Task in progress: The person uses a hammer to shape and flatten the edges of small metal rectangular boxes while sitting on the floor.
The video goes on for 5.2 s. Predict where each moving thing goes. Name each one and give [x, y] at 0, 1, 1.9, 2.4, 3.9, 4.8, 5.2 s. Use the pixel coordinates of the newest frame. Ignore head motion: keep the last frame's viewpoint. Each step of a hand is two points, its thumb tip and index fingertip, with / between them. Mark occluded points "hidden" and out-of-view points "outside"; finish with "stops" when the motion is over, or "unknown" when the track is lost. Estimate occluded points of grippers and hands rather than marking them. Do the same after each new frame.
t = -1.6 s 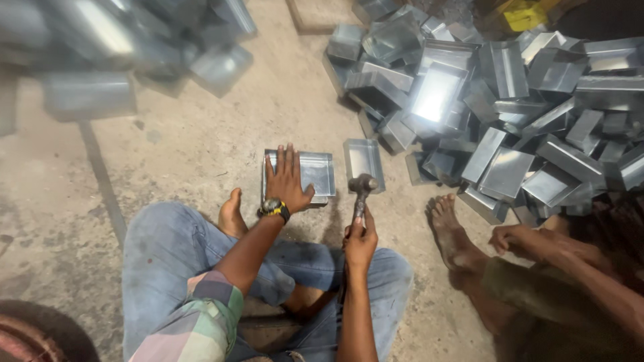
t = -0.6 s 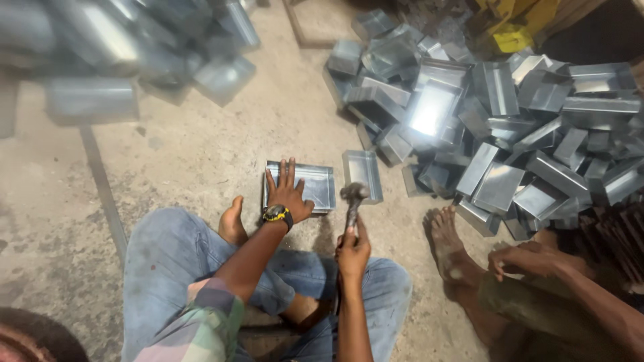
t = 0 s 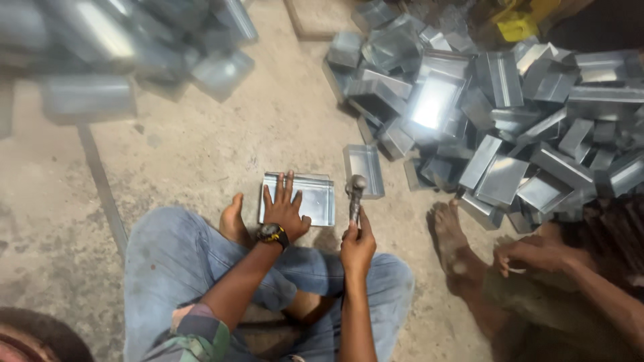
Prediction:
ball-peen hammer: [354, 208] [367, 219] [421, 208] [377, 216] [382, 225] [382, 209] [444, 203]
rectangular sheet-metal box: [298, 200] [298, 191] [300, 193] [300, 194] [299, 195] [309, 183] [310, 187]
left hand: [304, 217]/[297, 189] [303, 189]/[309, 179] [306, 193]/[306, 184] [306, 193]/[305, 184] [305, 192]/[306, 185] [284, 196]/[276, 178] [283, 198]/[276, 176]
right hand: [350, 218]/[359, 202] [358, 226]/[365, 216] [399, 214]/[392, 208] [365, 220]/[366, 218] [375, 233]/[365, 223] [370, 221]/[366, 206] [403, 208]/[403, 185]

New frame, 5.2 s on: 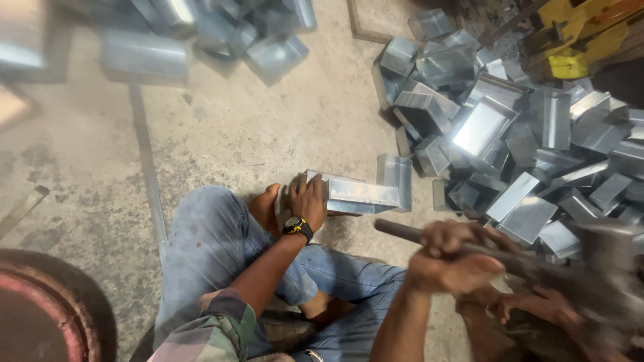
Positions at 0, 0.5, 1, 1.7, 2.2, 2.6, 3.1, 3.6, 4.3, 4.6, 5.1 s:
ball-peen hammer: [523, 263] [432, 198] [398, 222] [373, 228] [367, 238] [410, 243] [402, 233] [426, 248] [397, 225] [381, 227] [439, 239]
rectangular sheet-metal box: [351, 195] [354, 194] [353, 193] [351, 192] [349, 191] [341, 189] [349, 201] [329, 195] [332, 193] [331, 192] [345, 197]
left hand: [321, 199]/[320, 176] [322, 200]/[320, 175] [322, 196]/[319, 172] [321, 194]/[318, 171] [318, 194]/[316, 173] [333, 178]/[336, 169] [347, 185]/[353, 176] [329, 186]/[332, 181] [334, 187]/[336, 184] [333, 189]/[336, 184] [330, 203]/[331, 186]
right hand: [475, 256]/[478, 231] [406, 215]/[411, 196] [382, 237]/[391, 220] [365, 242]/[374, 231] [354, 244]/[364, 233] [401, 258]/[411, 243] [400, 244]/[408, 234] [423, 260]/[427, 247] [390, 239]/[396, 229] [380, 241]/[384, 230] [425, 259]/[432, 233]

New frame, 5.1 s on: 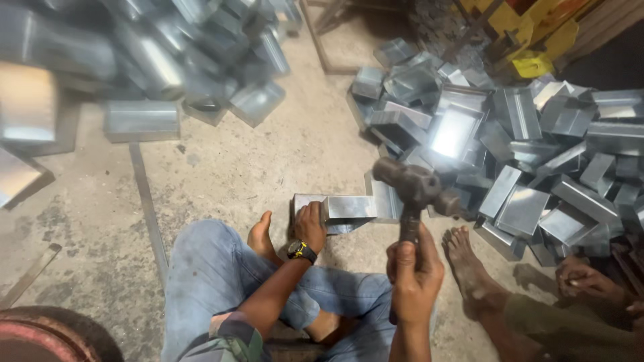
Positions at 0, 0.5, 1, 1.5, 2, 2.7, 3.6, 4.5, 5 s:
ball-peen hammer: [411, 223] [393, 228] [374, 240] [367, 241] [374, 241] [380, 237] [377, 259] [371, 265] [375, 266]
rectangular sheet-metal box: [335, 212] [326, 215] [318, 217] [326, 210] [330, 209] [329, 219] outside hidden hidden
rectangular sheet-metal box: [385, 195] [385, 195] [385, 195] [385, 195] [385, 195] [385, 195] [385, 195] [385, 195] [378, 219]
left hand: [323, 221]/[320, 205] [323, 209]/[325, 203] [324, 207]/[326, 199] [301, 220]/[297, 206] [308, 218]/[300, 204] [329, 202]/[335, 193] [193, 35]/[197, 38] [382, 218]/[384, 207] [370, 225]/[368, 224]
right hand: [401, 242]/[405, 220] [390, 244]/[395, 231] [369, 250]/[370, 240] [359, 255]/[366, 240] [366, 256]/[372, 240] [376, 251]/[380, 242] [373, 264]/[376, 264] [370, 272]/[372, 270] [372, 276]/[377, 274]

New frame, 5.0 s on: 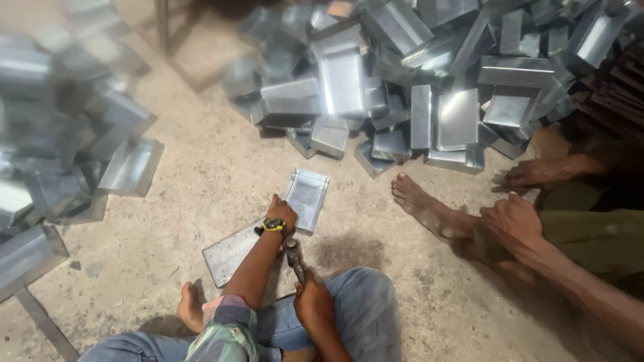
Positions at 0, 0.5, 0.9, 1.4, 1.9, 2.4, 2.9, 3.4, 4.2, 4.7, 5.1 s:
ball-peen hammer: [298, 269] [293, 274] [291, 273] [289, 256] [278, 246] [266, 243] [289, 249] [284, 256] [273, 241] [287, 245] [300, 261]
rectangular sheet-metal box: [305, 201] [244, 207] [228, 236] [232, 219] [229, 219] [235, 243] [241, 241] [230, 219] [234, 241] [245, 240] [229, 240]
left hand: [292, 218]/[291, 217] [282, 224]/[279, 219] [235, 232]/[213, 219] [218, 233]/[193, 207] [217, 237]/[192, 208] [221, 262]/[196, 229] [209, 236]/[202, 226] [231, 237]/[199, 204] [232, 260]/[204, 224] [215, 234]/[220, 229] [220, 256]/[209, 237]
right hand: [297, 284]/[306, 275] [290, 284]/[298, 280] [289, 281]/[295, 273] [280, 284]/[291, 254] [279, 267]/[287, 247] [256, 262]/[268, 233] [291, 263]/[298, 247] [280, 278]/[289, 253] [267, 263]/[274, 238] [287, 263]/[293, 247] [288, 286]/[305, 251]

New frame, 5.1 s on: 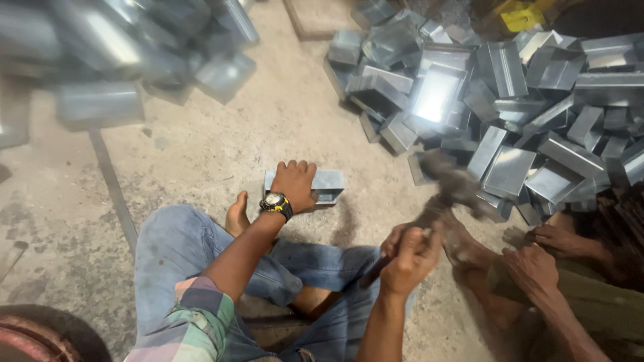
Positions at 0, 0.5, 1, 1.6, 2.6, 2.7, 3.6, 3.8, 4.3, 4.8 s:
ball-peen hammer: [429, 216] [370, 197] [358, 201] [365, 205] [397, 205] [410, 202] [371, 210] [384, 211] [372, 191] [370, 207]
left hand: [310, 192]/[309, 173] [305, 186]/[310, 169] [305, 181]/[308, 169] [275, 187]/[261, 160] [305, 170]/[306, 165] [312, 169]/[312, 165] [279, 176]/[278, 160] [288, 178]/[291, 167] [300, 182]/[305, 172] [256, 187]/[250, 166]
right hand: [416, 230]/[428, 212] [368, 205]/[371, 200] [360, 211]/[364, 199] [358, 215]/[360, 204] [388, 224]/[413, 195] [393, 219]/[422, 190] [367, 227]/[380, 206] [378, 228]/[395, 205] [364, 209]/[381, 188] [364, 223]/[376, 208]

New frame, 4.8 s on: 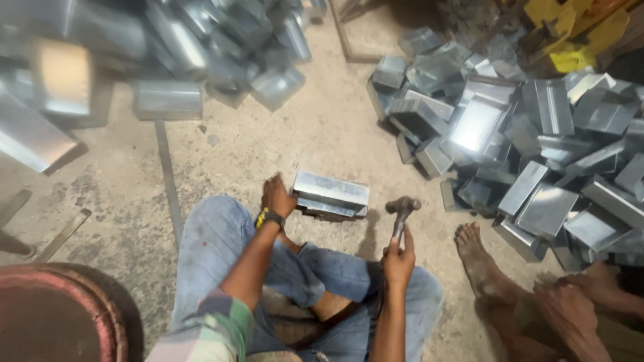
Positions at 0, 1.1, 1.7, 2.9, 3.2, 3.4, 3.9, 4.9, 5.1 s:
ball-peen hammer: [399, 228] [473, 239] [406, 228] [376, 222] [388, 216] [380, 214] [347, 207] [407, 211] [363, 207]
rectangular sheet-metal box: [330, 194] [343, 201] [342, 202] [327, 227] [326, 223] [327, 224] [323, 222] [318, 209] [316, 210]
left hand: [293, 195]/[291, 176] [345, 189]/[348, 183] [341, 194]/[345, 184] [311, 206]/[303, 217] [313, 209]/[305, 218] [312, 211]/[307, 220] [309, 212]/[306, 222] [300, 199]/[294, 202] [301, 200]/[293, 202]
right hand: [391, 243]/[404, 230] [455, 252]/[465, 236] [401, 243]/[412, 227] [370, 231]/[381, 212] [379, 234]/[398, 215] [370, 233]/[390, 213] [344, 228]/[355, 209] [397, 228]/[414, 204] [366, 224]/[375, 202]

